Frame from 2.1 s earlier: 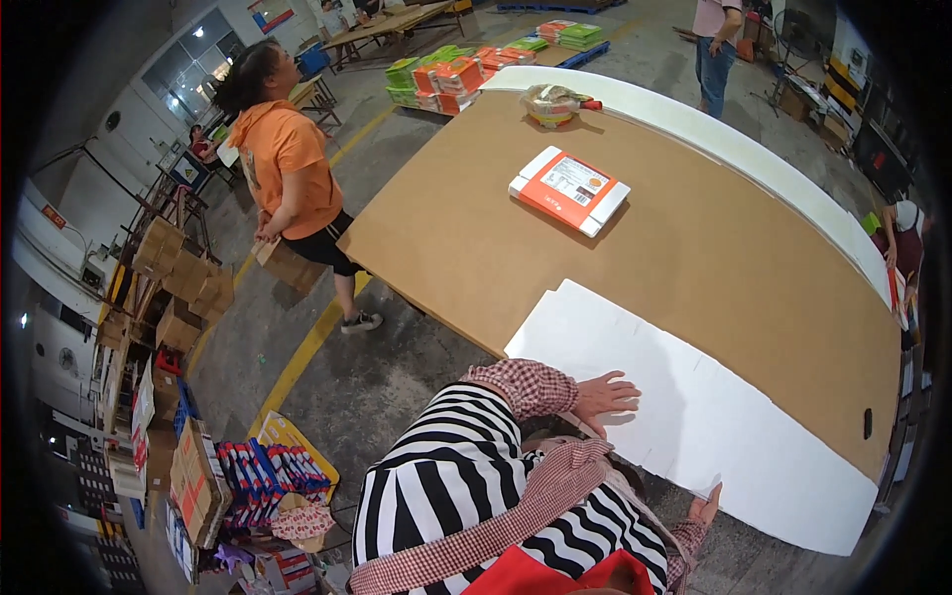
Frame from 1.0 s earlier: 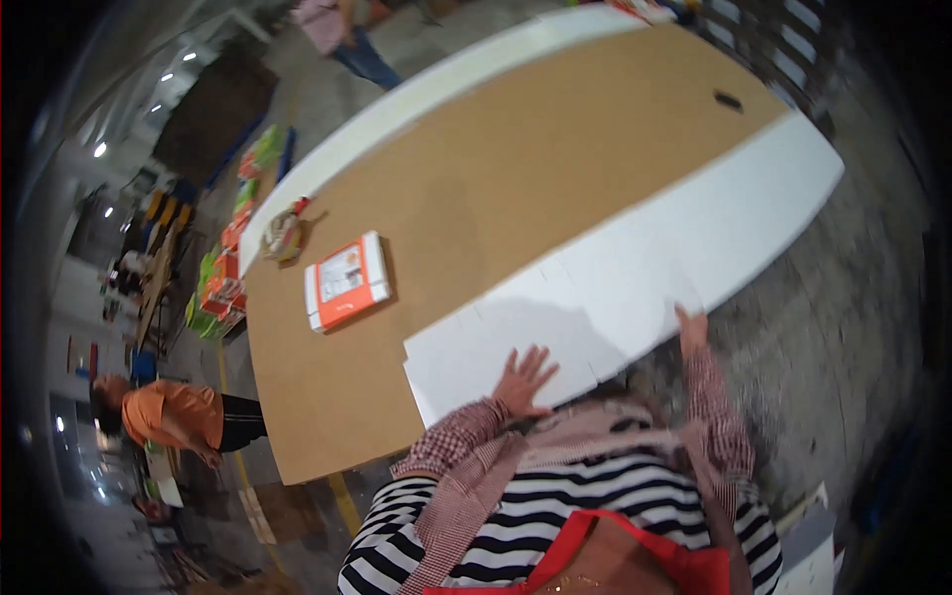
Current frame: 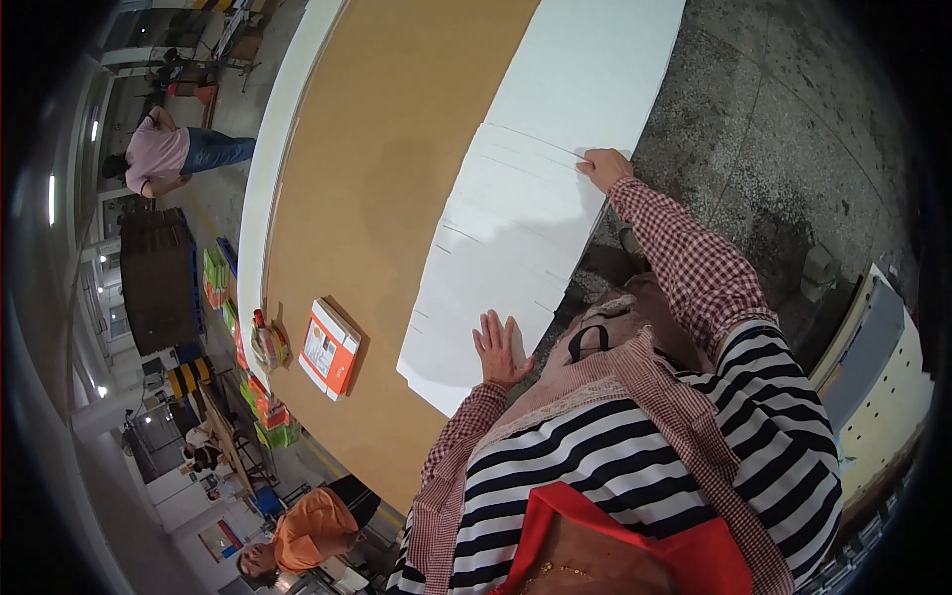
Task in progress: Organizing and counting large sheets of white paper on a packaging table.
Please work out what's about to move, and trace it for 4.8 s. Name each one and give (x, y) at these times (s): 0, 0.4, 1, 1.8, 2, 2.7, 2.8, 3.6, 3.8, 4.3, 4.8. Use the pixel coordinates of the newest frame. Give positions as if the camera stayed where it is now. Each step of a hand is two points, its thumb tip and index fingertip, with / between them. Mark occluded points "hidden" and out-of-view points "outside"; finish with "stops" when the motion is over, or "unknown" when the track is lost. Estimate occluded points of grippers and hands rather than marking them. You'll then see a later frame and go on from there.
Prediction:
bunch of white die-cut paper sheets: (495, 260) (489, 270) stops
left hand: (535, 357)/(509, 318) (543, 347)/(510, 310) (552, 334)/(511, 310) unknown

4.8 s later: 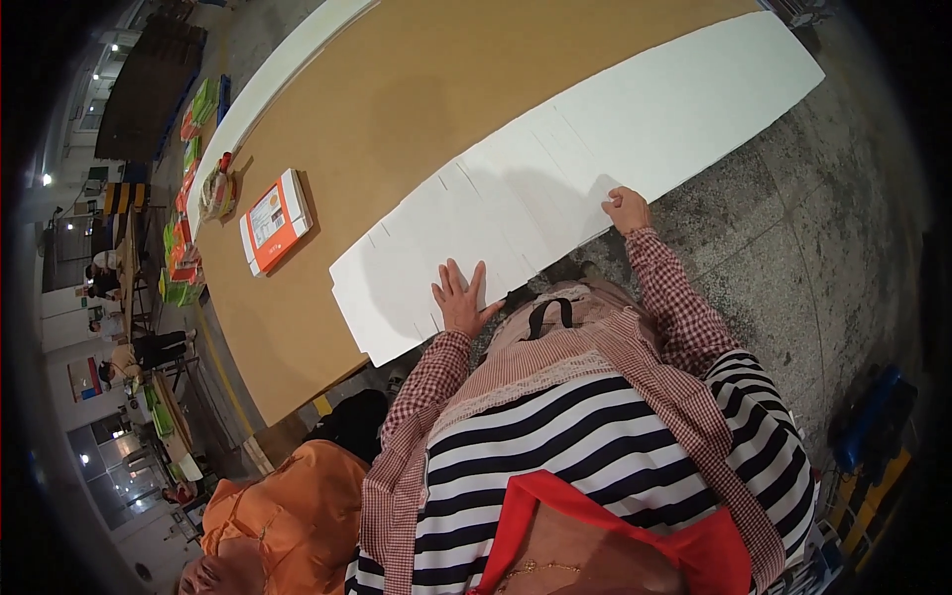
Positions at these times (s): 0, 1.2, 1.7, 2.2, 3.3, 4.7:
right hand: (606, 202)/(612, 201) (596, 195)/(603, 204) (593, 194)/(608, 202) (597, 199)/(606, 206) (590, 198)/(597, 207) (581, 202)/(589, 211)

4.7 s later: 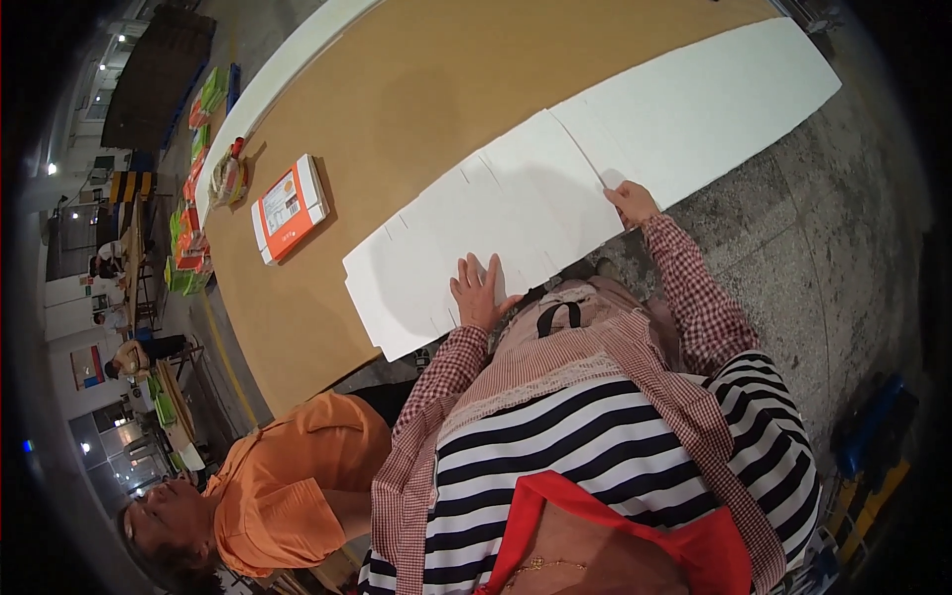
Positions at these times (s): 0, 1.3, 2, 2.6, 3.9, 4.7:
right hand: (607, 199)/(615, 208) (601, 211)/(610, 220) (601, 213)/(610, 217) (603, 214)/(615, 211) (590, 226)/(590, 224) (586, 227)/(593, 222)

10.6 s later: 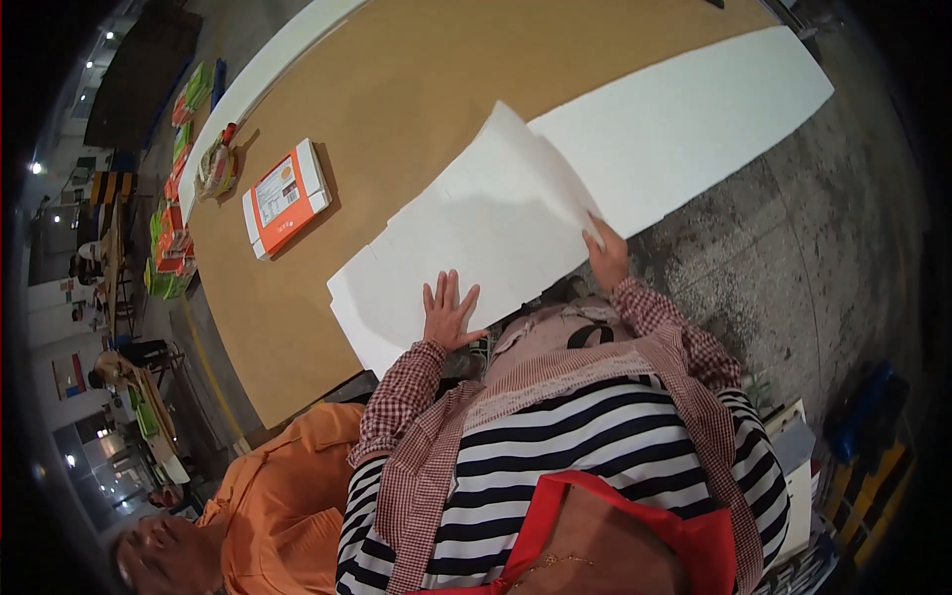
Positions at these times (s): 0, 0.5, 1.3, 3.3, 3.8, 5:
right hand: (583, 233)/(590, 210) (602, 207)/(607, 217) (609, 217)/(620, 229) (612, 219)/(618, 218) (597, 222)/(607, 232) (581, 235)/(582, 232)

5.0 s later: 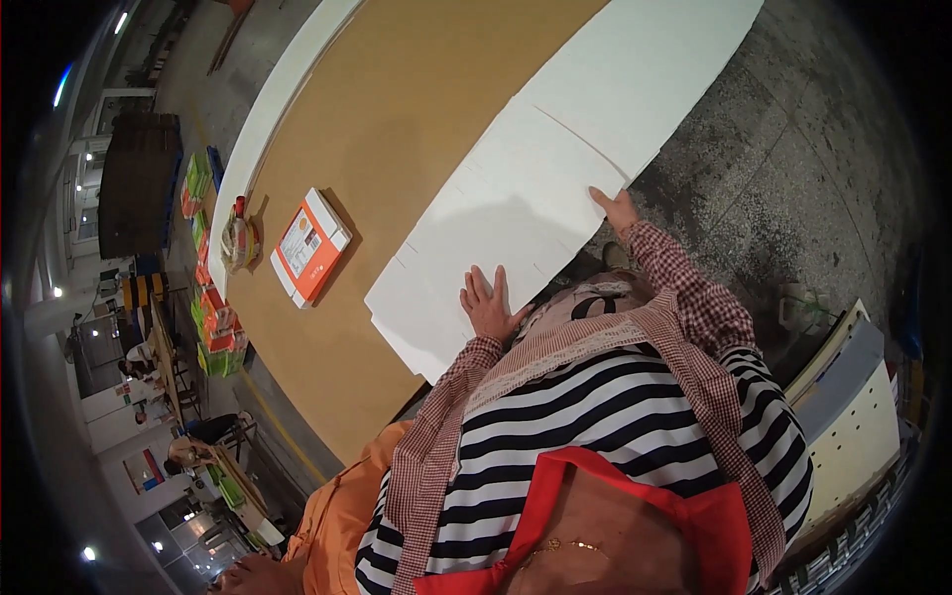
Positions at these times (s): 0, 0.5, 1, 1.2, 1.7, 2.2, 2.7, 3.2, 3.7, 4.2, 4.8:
right hand: (586, 195)/(587, 193) (573, 204)/(580, 189) (603, 187)/(608, 175) (598, 189)/(607, 179) (587, 177)/(596, 182) (589, 179)/(598, 180) (593, 175)/(605, 177) (596, 173)/(609, 178) (612, 176)/(618, 166) (605, 171)/(616, 174) (611, 178)/(615, 177)

